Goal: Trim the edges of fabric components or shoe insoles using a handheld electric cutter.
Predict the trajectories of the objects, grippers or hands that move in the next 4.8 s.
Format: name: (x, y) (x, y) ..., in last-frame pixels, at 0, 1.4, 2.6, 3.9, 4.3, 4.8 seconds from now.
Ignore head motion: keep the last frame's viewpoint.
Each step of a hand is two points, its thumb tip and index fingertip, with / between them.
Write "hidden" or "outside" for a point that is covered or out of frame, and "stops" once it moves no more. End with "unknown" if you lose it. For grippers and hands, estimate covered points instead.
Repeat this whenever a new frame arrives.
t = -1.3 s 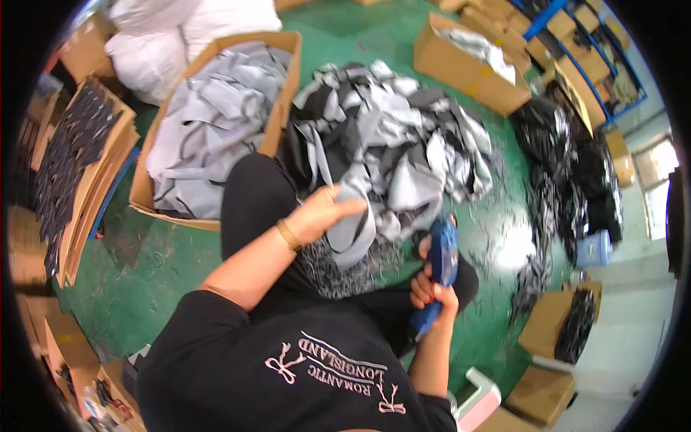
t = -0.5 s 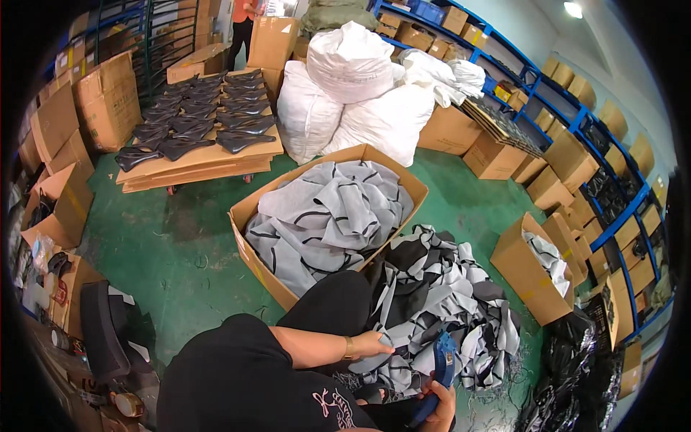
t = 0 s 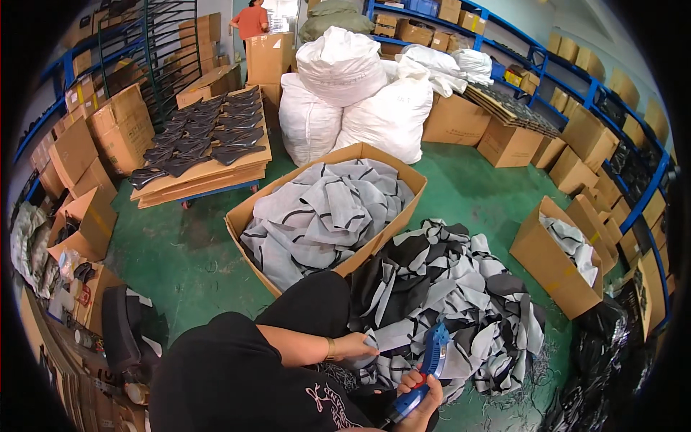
gray and black fabric piece: (387, 340) (385, 344) (374, 347) stops
left hand: (381, 354)/(379, 352) (364, 383)/(359, 378) (369, 378)/(365, 375) (370, 382)/(367, 376) (372, 384)/(367, 377) (371, 375)/(372, 371)
right hand: (431, 377)/(420, 366) (434, 372)/(424, 363) (424, 364)/(419, 359) (418, 368)/(412, 377) (420, 378)/(416, 383) (415, 392)/(413, 396)

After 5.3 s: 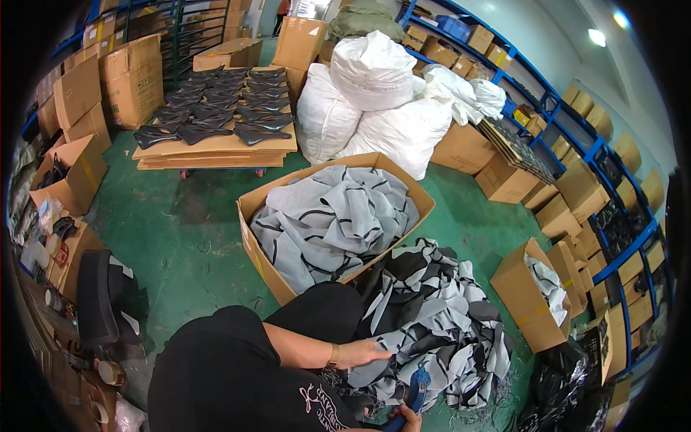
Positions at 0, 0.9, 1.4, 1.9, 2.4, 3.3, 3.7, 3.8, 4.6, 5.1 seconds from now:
blue electric cutter: (416, 396) (411, 398) (412, 404) (397, 417) (391, 416) (411, 406) (407, 380) (405, 383) (399, 415) (404, 419)
gray and black fabric piece: (376, 362) (377, 366) (390, 367) (386, 360) (382, 358) (379, 373) (375, 388) (373, 394) (401, 349) (402, 355)
left hand: (387, 358)/(389, 359) (384, 353)/(392, 346) (391, 365)/(394, 356) (397, 356)/(399, 350) (392, 362)/(399, 352) (378, 382)/(378, 373) (396, 368)/(396, 375) (402, 352)/(404, 361) (410, 359)/(413, 350) (404, 367)/(412, 359)
right hand: (403, 404)/(402, 405) (399, 404)/(402, 397) (399, 417)/(401, 405) (378, 427)/(390, 416) (373, 428)/(385, 417) (392, 420)/(399, 408) (385, 393)/(401, 384) (384, 398)/(399, 386) (381, 428)/(388, 418) outside/(392, 422)

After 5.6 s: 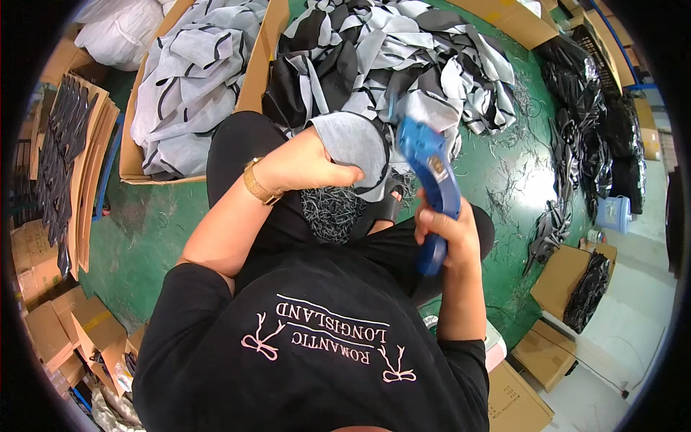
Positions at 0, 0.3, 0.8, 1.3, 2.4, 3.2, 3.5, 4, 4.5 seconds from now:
blue electric cutter: (437, 181) (404, 140) (435, 201) (421, 222) (436, 204) (421, 210) (412, 152) (429, 180) (415, 214)
gray and black fabric piece: (356, 146) (362, 154) (358, 152) (364, 148) (357, 154) (351, 142) (362, 158) (355, 173) (347, 144)
left hand: (357, 176)/(374, 149) (374, 181)/(386, 151) (362, 147)/(371, 132) (368, 158)/(377, 141) (365, 148)/(375, 134) (365, 153)/(364, 133) (376, 175)/(378, 153) (355, 143)/(360, 138) (350, 143)/(349, 138)
right hand: (423, 215)/(421, 193) (385, 178)/(402, 155) (429, 230)/(420, 214) (420, 258)/(409, 240) (423, 241)/(423, 220) (411, 240)/(418, 217) (392, 187)/(407, 167) (415, 206)/(418, 187) (406, 245)/(408, 223)

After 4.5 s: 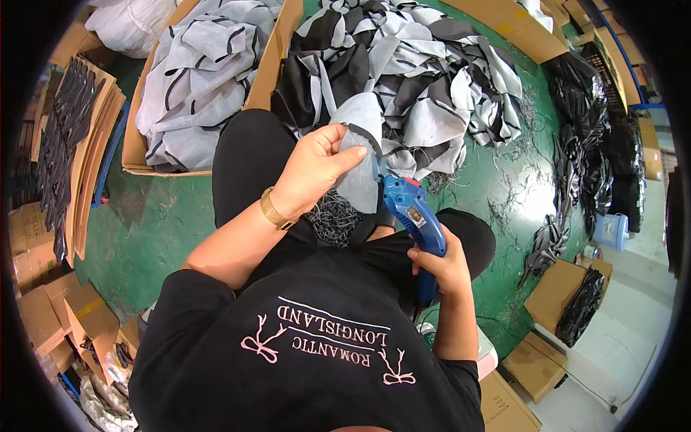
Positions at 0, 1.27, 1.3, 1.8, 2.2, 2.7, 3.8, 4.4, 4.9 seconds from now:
blue electric cutter: (420, 224) (480, 173) (488, 169) (498, 168) (488, 161) (447, 141) (440, 191) (416, 217) (419, 210)
gray and black fabric piece: (360, 151) (349, 141) (331, 120) (214, 44) (214, 44) hidden hidden hidden hidden
gray and black fabric piece: (311, 89) (311, 89) (311, 89) (311, 89) (318, 83) (395, 105) (334, 130) (337, 124) (344, 124)
left hand: (362, 150)/(361, 144) (307, 126)/(308, 120) (267, 98)/(266, 93) (331, 82)/(333, 76) (332, 115)/(328, 117) (405, 183)/(403, 173) (359, 138)/(358, 123) (364, 141)/(364, 130) (368, 153)/(365, 132)
right hand: (410, 254)/(413, 232) (464, 195)/(454, 177) (475, 192)/(464, 174) (490, 182)/(478, 168) (484, 178)/(471, 168) (440, 154)/(435, 147) (422, 221)/(429, 199) (404, 248)/(410, 227) (406, 243)/(412, 221)

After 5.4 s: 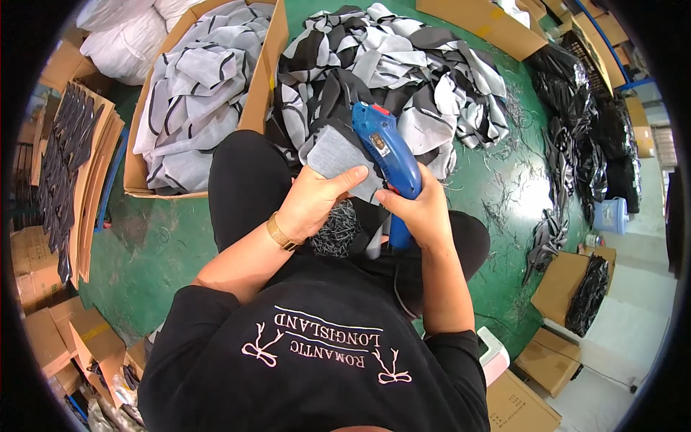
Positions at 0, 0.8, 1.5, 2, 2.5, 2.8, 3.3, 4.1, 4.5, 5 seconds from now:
blue electric cutter: (392, 159) (410, 216) (414, 212) (408, 193) (379, 136) (425, 198) (409, 211) (409, 209) (406, 207) (413, 204)
gray and black fabric piece: (340, 153) (328, 133) (340, 154) (342, 163) (345, 171) (343, 166) (344, 170) (342, 160) (344, 162) (338, 149)
left hand: (363, 170)/(362, 151) (345, 150)/(344, 130) (351, 169)/(354, 145) (350, 184)/(355, 157) (359, 163)/(364, 143) (352, 140)/(361, 129) (358, 150)/(366, 135) (352, 144)/(356, 125) (357, 158)/(365, 140) (334, 124)/(344, 126)
right hand: (377, 194)/(392, 171) (405, 250)/(407, 229) (408, 246)/(409, 222) (401, 225)/(401, 203) (365, 178)/(380, 154) (420, 227)/(410, 209) (406, 246)/(398, 228) (412, 243)/(399, 228) (407, 240)/(396, 227) (405, 237)/(412, 215)

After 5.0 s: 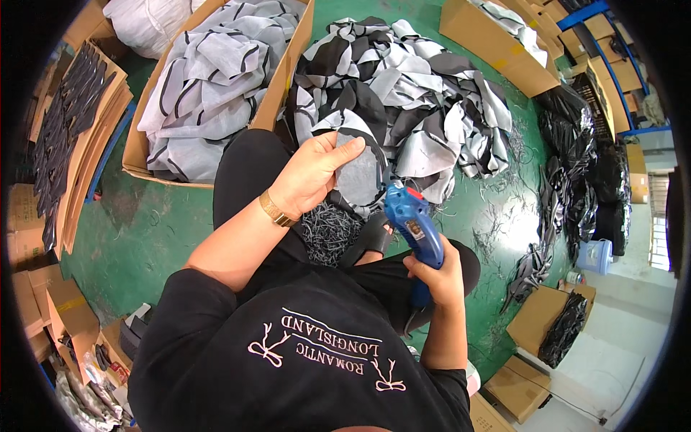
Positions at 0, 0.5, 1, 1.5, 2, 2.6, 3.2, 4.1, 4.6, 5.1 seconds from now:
blue electric cutter: (418, 230) (417, 229) (424, 228) (425, 212) (402, 176) (434, 218) (426, 229) (410, 167) (433, 235) (427, 195)
gray and black fabric piece: (357, 167) (354, 170) (351, 172) (354, 185) (368, 213) (360, 152) (360, 159) (368, 184) (363, 165) (369, 172)
left hand: (360, 143)/(367, 146) (365, 161)/(367, 154) (364, 178)/(352, 176) (358, 211)/(337, 193) (368, 157)/(376, 167) (370, 151)/(376, 144) (375, 170)/(380, 155) (383, 185)/(391, 174) (374, 172)/(381, 159) (386, 203)/(393, 190)
right hand: (406, 260)/(414, 240) (406, 258)/(414, 237) (419, 258)/(427, 230) (411, 247)/(414, 224) (390, 219)/(401, 191) (418, 248)/(423, 228) (415, 263)/(420, 241) (392, 205)/(409, 186) (424, 263)/(420, 248) (400, 224)/(418, 206)

